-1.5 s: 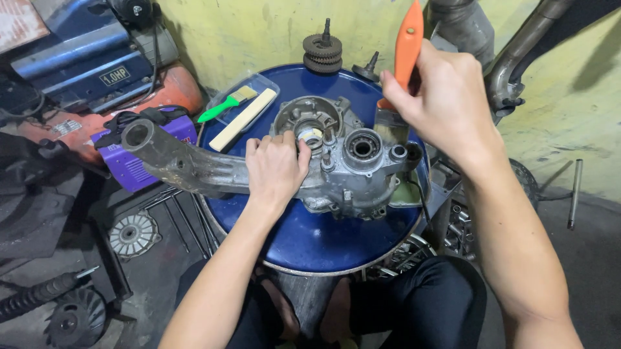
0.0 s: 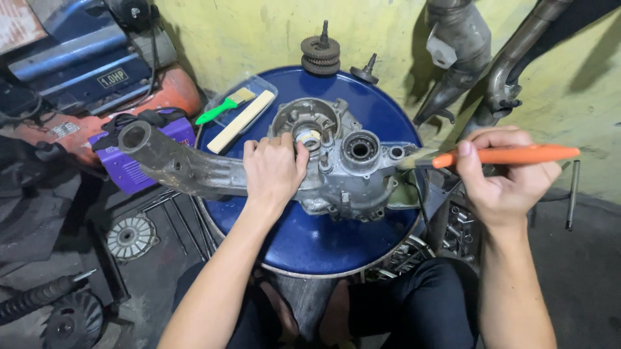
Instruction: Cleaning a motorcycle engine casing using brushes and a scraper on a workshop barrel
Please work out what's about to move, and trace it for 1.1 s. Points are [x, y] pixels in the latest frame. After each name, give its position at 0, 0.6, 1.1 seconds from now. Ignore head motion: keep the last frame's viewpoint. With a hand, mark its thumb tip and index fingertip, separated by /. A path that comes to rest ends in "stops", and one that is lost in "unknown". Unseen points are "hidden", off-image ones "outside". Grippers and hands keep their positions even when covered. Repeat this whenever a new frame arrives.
orange-handled paint brush: [488, 156] [463, 167] [435, 178]
right hand: [466, 137]/[472, 147] [437, 149]/[446, 160] [407, 162]/[418, 169]

